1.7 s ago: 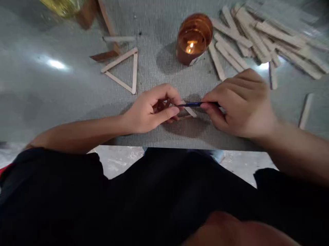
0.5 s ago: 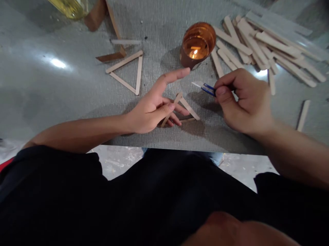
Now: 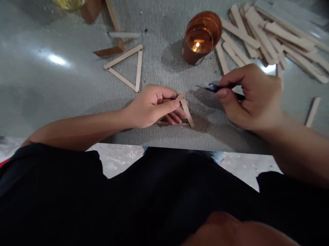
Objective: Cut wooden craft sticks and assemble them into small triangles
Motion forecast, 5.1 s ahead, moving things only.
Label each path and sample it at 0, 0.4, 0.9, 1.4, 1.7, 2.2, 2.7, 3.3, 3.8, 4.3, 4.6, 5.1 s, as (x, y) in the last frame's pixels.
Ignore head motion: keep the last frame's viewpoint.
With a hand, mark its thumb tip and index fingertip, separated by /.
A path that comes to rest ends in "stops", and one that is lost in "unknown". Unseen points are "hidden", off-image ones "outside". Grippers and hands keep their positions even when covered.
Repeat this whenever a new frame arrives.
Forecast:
wooden craft stick triangle: (178, 114) (176, 117) (177, 118) (178, 123) (174, 131) (167, 147) (166, 149) (176, 137) (176, 137) (180, 132) (182, 113) (183, 121)
blue craft knife: (221, 90) (209, 97) (213, 91) (203, 104) (200, 107) (196, 112) (206, 105) (231, 103) (235, 92) (231, 95) (231, 109) (201, 129)
left hand: (185, 103)/(187, 111) (187, 106)/(186, 116) (186, 106)/(185, 115) (189, 113)/(182, 113) (188, 123)/(180, 121) (181, 135)/(181, 131) (179, 135)/(178, 133) (188, 122)/(183, 119) (190, 125)/(182, 121) (182, 130)/(185, 127) (175, 128)/(177, 127) (174, 134)/(182, 136)
right hand: (217, 94)/(218, 87) (208, 99)/(212, 93) (207, 99)/(213, 85) (200, 112)/(205, 104) (199, 111)/(201, 107) (199, 111)/(198, 112) (199, 109)/(210, 105) (198, 125)/(201, 104) (201, 101)/(209, 100) (202, 116)/(214, 92) (217, 121)/(216, 111) (200, 132)/(198, 130)

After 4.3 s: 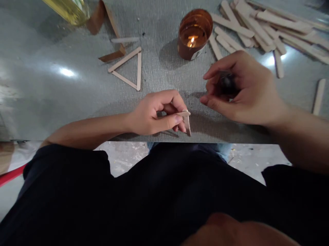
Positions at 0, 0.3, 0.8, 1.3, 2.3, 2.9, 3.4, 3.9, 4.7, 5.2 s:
wooden craft stick triangle: (180, 123) (182, 107) (183, 114) (183, 113) (177, 100) (178, 105) (179, 110) (179, 109) (172, 94) (173, 94)
blue craft knife: (226, 83) (227, 97) (201, 119) (199, 119) (201, 117) (199, 116) (197, 120) (196, 123) (194, 135) (202, 113)
left hand: (182, 120)/(185, 118) (176, 122)/(178, 121) (175, 128)/(183, 129) (177, 130)/(174, 127) (172, 122)/(175, 120) (176, 130)/(181, 122) (177, 128)/(181, 126) (177, 126)/(177, 125) (173, 114)/(171, 115) (175, 115)/(178, 114)
right hand: (201, 107)/(209, 83) (214, 109)/(213, 100) (200, 122)/(197, 120) (197, 124)/(195, 122) (199, 124)/(197, 117) (195, 118)/(195, 114) (196, 119)/(194, 117) (197, 123)/(190, 120) (196, 134)/(197, 131) (192, 122)/(190, 112)

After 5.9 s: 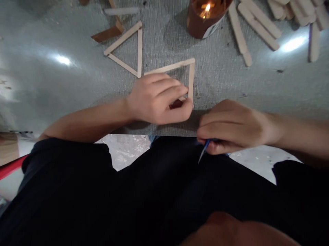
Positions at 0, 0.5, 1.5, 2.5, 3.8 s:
wooden craft stick triangle: (176, 81) (184, 86) (184, 100) (187, 122) (181, 120)
blue craft knife: (208, 143) (222, 102) (227, 95) (210, 114) (208, 115)
left hand: (182, 102)/(182, 103) (179, 101)/(186, 98) (189, 85)/(185, 87) (192, 106)/(182, 105) (184, 121)/(181, 121)
right hand: (202, 144)/(201, 137) (209, 104)/(215, 98) (203, 109)/(208, 100) (199, 121)/(202, 120) (207, 121)/(212, 115)

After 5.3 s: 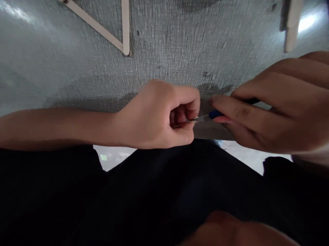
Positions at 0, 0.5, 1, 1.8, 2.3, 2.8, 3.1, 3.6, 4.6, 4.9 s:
wooden craft stick triangle: (189, 122) (189, 120) (176, 136) (173, 120) (164, 122) (165, 129) (168, 135) (170, 146) (176, 146) (177, 146)
blue craft knife: (222, 111) (221, 113) (241, 105) (276, 108) (245, 99) (237, 100) (235, 102) (236, 108) (231, 114) (228, 117)
left hand: (188, 126)/(188, 127) (191, 127)/(191, 124) (202, 126)/(201, 122) (211, 131)/(219, 107) (209, 123)/(207, 110) (206, 126)/(202, 112) (202, 130)/(204, 113) (200, 135)/(211, 128) (199, 136)/(207, 133) (201, 136)/(207, 133)
right hand: (213, 122)/(222, 111) (222, 123)/(217, 111) (220, 125)/(225, 108) (224, 117)/(228, 117) (245, 109)/(225, 101) (230, 110)/(224, 99) (229, 113)/(225, 101) (228, 121)/(229, 104) (224, 128)/(234, 111) (221, 129)/(232, 113)

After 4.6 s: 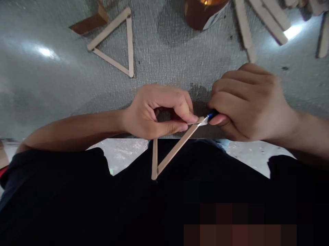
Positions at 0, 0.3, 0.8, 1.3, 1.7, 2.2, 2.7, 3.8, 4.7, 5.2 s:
wooden craft stick triangle: (171, 141) (172, 142) (172, 146) (169, 141) (166, 131) (165, 123) (167, 124) (174, 137) (189, 130) (190, 131)
blue craft knife: (214, 113) (212, 115) (214, 118) (218, 111) (223, 100) (230, 92) (221, 98) (214, 118) (251, 93) (235, 106)
left hand: (189, 132)/(194, 129) (191, 132)/(194, 129) (184, 138)/(199, 133) (183, 135)/(199, 128) (182, 127)/(199, 115) (188, 127)/(200, 111) (188, 124)/(199, 110) (191, 129)/(197, 126) (188, 129)/(192, 114) (198, 131)/(196, 120)
right hand: (208, 124)/(218, 111) (206, 125)/(217, 113) (207, 126)/(218, 114) (208, 122)/(222, 109) (211, 113)/(222, 100) (230, 93)/(229, 95) (218, 99)/(223, 104) (214, 120)/(231, 115) (204, 118)/(210, 116) (204, 122)/(218, 127)

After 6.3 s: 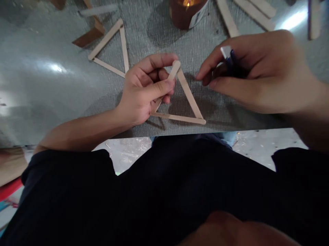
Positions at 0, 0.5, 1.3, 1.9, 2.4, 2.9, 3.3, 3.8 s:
wooden craft stick triangle: (177, 100) (179, 98) (175, 111) (176, 118) (175, 120) (174, 123) (174, 122) (171, 121)
blue craft knife: (230, 61) (218, 84) (222, 82) (214, 86) (208, 88) (206, 92) (204, 90) (202, 92)
left hand: (176, 79)/(179, 59) (178, 78)/(181, 43) (187, 91)/(184, 93) (189, 99)/(184, 102) (189, 101)/(184, 105) (188, 106)/(183, 109) (190, 104)/(182, 109) (191, 104)/(182, 108)
right hand: (206, 82)/(200, 81) (193, 103)/(206, 108) (209, 87)/(212, 84) unknown

